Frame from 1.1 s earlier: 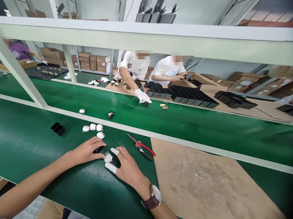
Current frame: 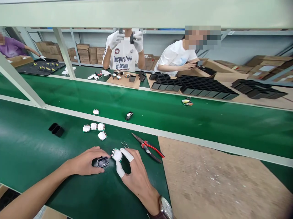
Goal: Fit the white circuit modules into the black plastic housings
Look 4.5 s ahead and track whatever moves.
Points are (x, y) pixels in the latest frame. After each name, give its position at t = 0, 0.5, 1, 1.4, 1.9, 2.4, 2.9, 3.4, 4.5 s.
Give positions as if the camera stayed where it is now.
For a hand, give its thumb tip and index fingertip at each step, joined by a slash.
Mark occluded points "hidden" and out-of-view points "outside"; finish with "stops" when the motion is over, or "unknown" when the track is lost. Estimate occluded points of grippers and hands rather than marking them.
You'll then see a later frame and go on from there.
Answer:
black plastic housing: (102, 162) (103, 158) (104, 159) (105, 162) (104, 164) (105, 159) (103, 158) (106, 159) (106, 145)
white circuit module: (117, 155) (111, 162) (110, 164) (110, 164) (106, 163) (106, 158) (105, 157) (107, 158) hidden
white circuit module: (96, 112) (96, 112) (96, 112) (96, 112) (96, 112) (96, 112) (109, 134) (109, 137) (109, 137)
left hand: (103, 171)/(110, 156) (108, 164)/(108, 151) (108, 165)/(110, 152) (109, 168)/(111, 154) (110, 170)/(114, 158) (106, 167)/(108, 153) (103, 165)/(106, 163) (105, 164)/(107, 166) (103, 140)/(101, 140)
right hand: (122, 159)/(120, 149) (117, 167)/(113, 162) (116, 167)/(111, 160) (115, 167)/(111, 163) (109, 169)/(107, 165) (127, 133)/(129, 124) (111, 135)/(108, 129) (123, 153)/(118, 146) (134, 153)/(124, 146)

